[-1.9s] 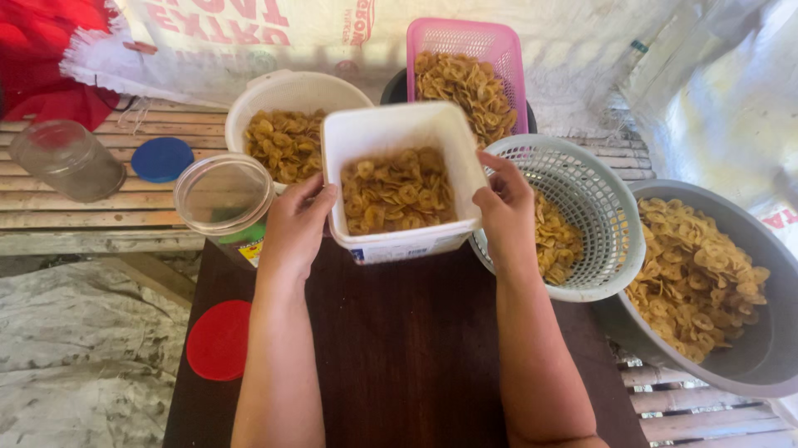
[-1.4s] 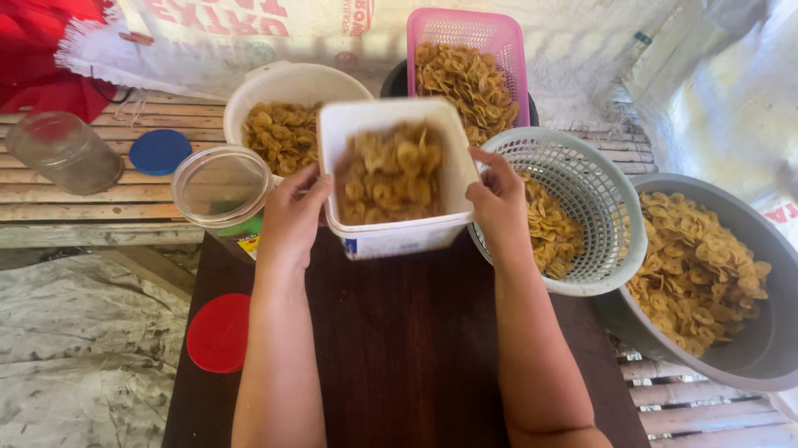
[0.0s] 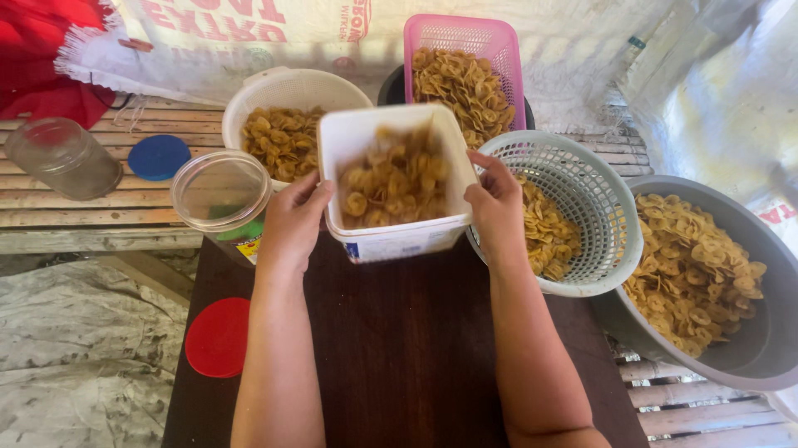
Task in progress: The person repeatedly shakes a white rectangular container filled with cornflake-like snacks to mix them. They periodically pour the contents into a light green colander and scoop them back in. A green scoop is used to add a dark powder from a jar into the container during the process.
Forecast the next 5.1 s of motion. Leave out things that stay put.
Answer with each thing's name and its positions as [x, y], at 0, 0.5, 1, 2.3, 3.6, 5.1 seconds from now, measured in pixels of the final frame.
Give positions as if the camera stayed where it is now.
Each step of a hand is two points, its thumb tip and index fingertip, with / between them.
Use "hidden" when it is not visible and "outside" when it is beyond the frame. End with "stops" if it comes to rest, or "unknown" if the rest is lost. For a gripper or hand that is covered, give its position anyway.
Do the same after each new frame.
white rectangular cracker tub: [395, 180] [396, 164] [399, 146] [396, 172] [397, 183] [399, 156]
batch of coated banana chips: [394, 178] [396, 167] [396, 157] [394, 187] [394, 182] [395, 174]
left hand: [329, 184]/[333, 169] [330, 178]/[326, 160] [325, 179]/[317, 151] [330, 186]/[325, 167] [332, 187]/[334, 174] [330, 177]/[320, 153]
right hand: [466, 192]/[466, 153] [474, 192]/[475, 149] [479, 191]/[485, 144] [474, 191]/[475, 149] [468, 195]/[464, 160] [479, 190]/[485, 148]

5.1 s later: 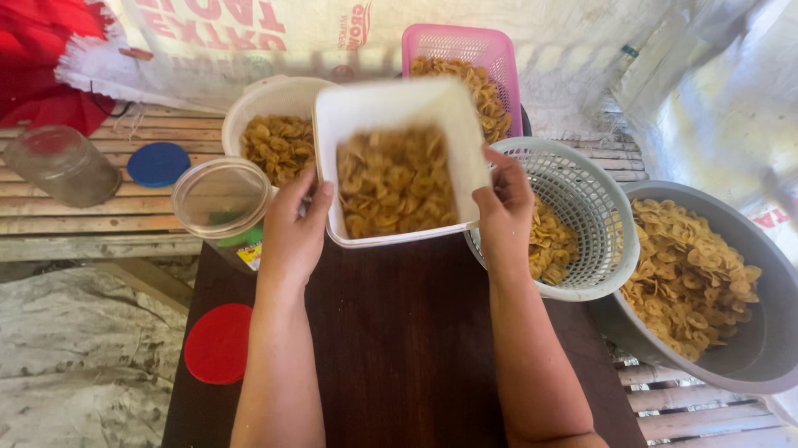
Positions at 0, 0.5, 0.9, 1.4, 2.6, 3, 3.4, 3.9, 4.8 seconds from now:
white rectangular cracker tub: [399, 163] [403, 191] [402, 153] [408, 165] [408, 156] [401, 197] [407, 171] [400, 189] [407, 166]
batch of coated banana chips: [395, 180] [398, 191] [400, 165] [402, 183] [403, 166] [397, 203] [402, 187] [396, 198] [402, 183]
left hand: [331, 184]/[322, 160] [340, 192]/[339, 180] [329, 184]/[321, 157] [337, 191]/[329, 167] [333, 190]/[324, 165] [339, 196]/[335, 180] [340, 191]/[336, 169] [337, 194]/[336, 182] [336, 189]/[330, 170]

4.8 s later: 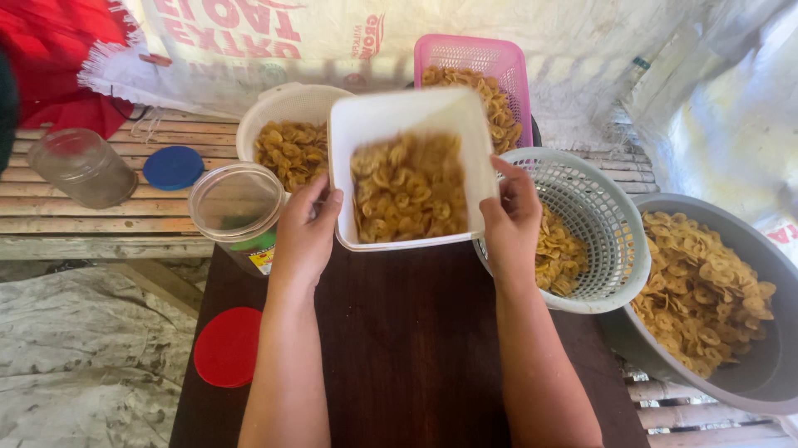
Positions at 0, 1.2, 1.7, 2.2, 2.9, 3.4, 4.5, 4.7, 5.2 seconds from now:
white rectangular cracker tub: [413, 171] [414, 165] [403, 198] [404, 167] [408, 179] [407, 193] [407, 195] [408, 167] [411, 156]
batch of coated banana chips: [408, 187] [410, 180] [399, 207] [404, 176] [405, 192] [404, 199] [402, 196] [409, 178] [407, 169]
left hand: [342, 193]/[337, 174] [339, 192]/[330, 170] [342, 201]/[342, 195] [336, 189]/[334, 171] [339, 190]/[338, 175] [344, 195]/[349, 185] [344, 194]/[351, 186] [339, 192]/[338, 177] [336, 187]/[327, 165]
right hand: [486, 207]/[492, 166] [491, 206]/[499, 165] [474, 207]/[473, 172] [481, 198]/[483, 158] [484, 198]/[486, 160] [477, 202]/[477, 170] [476, 200]/[474, 168] [483, 198]/[487, 161] [493, 199]/[499, 159]

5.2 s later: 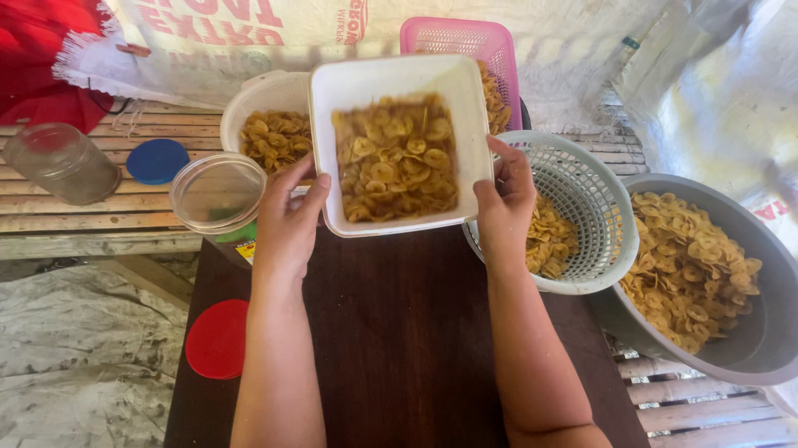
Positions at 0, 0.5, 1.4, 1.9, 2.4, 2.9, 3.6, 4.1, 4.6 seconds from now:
white rectangular cracker tub: [399, 147] [401, 168] [402, 150] [403, 181] [394, 189] [396, 157] [396, 172] [393, 188] [397, 157]
batch of coated banana chips: [395, 159] [397, 182] [398, 165] [395, 187] [388, 184] [392, 168] [391, 183] [386, 179] [391, 167]
left hand: [324, 179]/[315, 157] [332, 180]/[326, 170] [328, 183]/[319, 160] [337, 185]/[334, 169] [332, 191]/[336, 180] [329, 179]/[321, 160] [330, 181]/[327, 164] [331, 183]/[336, 172] [330, 182]/[325, 162]
right hand: [482, 188]/[487, 148] [477, 189]/[479, 151] [481, 187]/[489, 151] [475, 190]/[475, 156] [464, 195]/[461, 164] [473, 191]/[476, 153] [474, 186]/[475, 151] [464, 191]/[464, 160] [476, 192]/[478, 154]

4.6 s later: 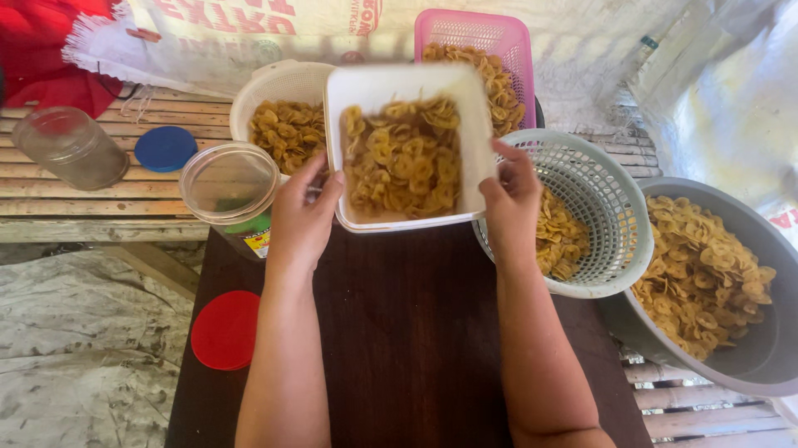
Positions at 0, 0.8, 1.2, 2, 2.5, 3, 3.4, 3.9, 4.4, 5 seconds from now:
white rectangular cracker tub: [409, 149] [413, 146] [410, 171] [412, 147] [535, 85] [653, 110] [626, 149] [644, 138] [663, 132] [669, 126]
batch of coated banana chips: [401, 159] [404, 163] [401, 169] [403, 163] [527, 112] [572, 196] [554, 225] stops
left hand: [341, 173]/[335, 152] [341, 176]/[331, 149] [349, 184]/[350, 168] [341, 178]/[330, 146] [424, 178]/[405, 142] [490, 219]/[465, 178] [493, 218]/[474, 182] stops
right hand: [487, 187]/[491, 149] [492, 186]/[501, 148] [486, 188]/[488, 153] [492, 185]/[512, 136] [643, 115]/[663, 52] [660, 193]/[651, 153] [628, 203]/[613, 184] [648, 204]/[677, 193] [697, 199]/[682, 182] [699, 191]/[682, 182]

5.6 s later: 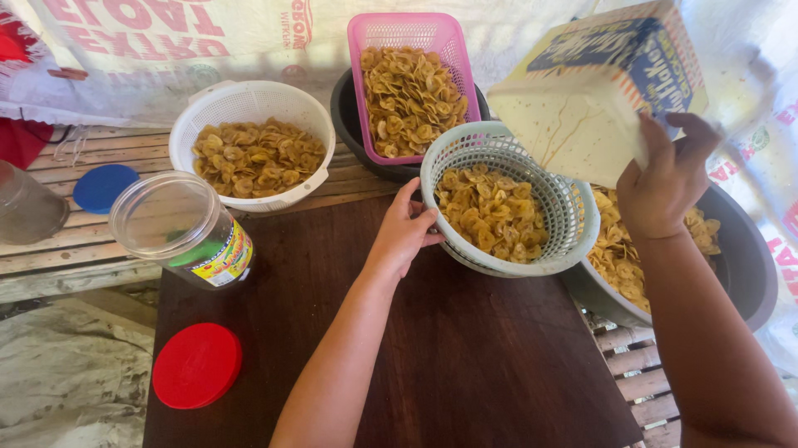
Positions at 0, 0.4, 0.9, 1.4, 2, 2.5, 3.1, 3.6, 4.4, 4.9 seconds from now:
white rectangular cracker tub: [596, 95] [517, 77] [341, 183] [347, 212] [342, 215] [346, 212] [337, 216] [340, 216] [348, 214] [346, 229]
handful of banana chips: hidden hidden hidden hidden [604, 258] [594, 252] [588, 255] [591, 253] [513, 125] [331, 248]
left hand: [435, 211]/[421, 183] [352, 185]/[328, 148] [272, 211]/[265, 195] [282, 221]/[280, 209] [279, 227]/[277, 214] [283, 224]/[283, 211] [276, 225]/[272, 215] [279, 225]/[277, 213] [281, 226]/[283, 212] [279, 234]/[282, 227]
right hand: [650, 171]/[647, 128] [579, 129]/[613, 65] [413, 171]/[418, 138] [636, 157]/[653, 147] [589, 241]/[609, 248] [567, 250]/[593, 228] [568, 267]/[590, 243] [581, 266]/[589, 247] [502, 133]/[501, 93] [331, 215]/[329, 207]

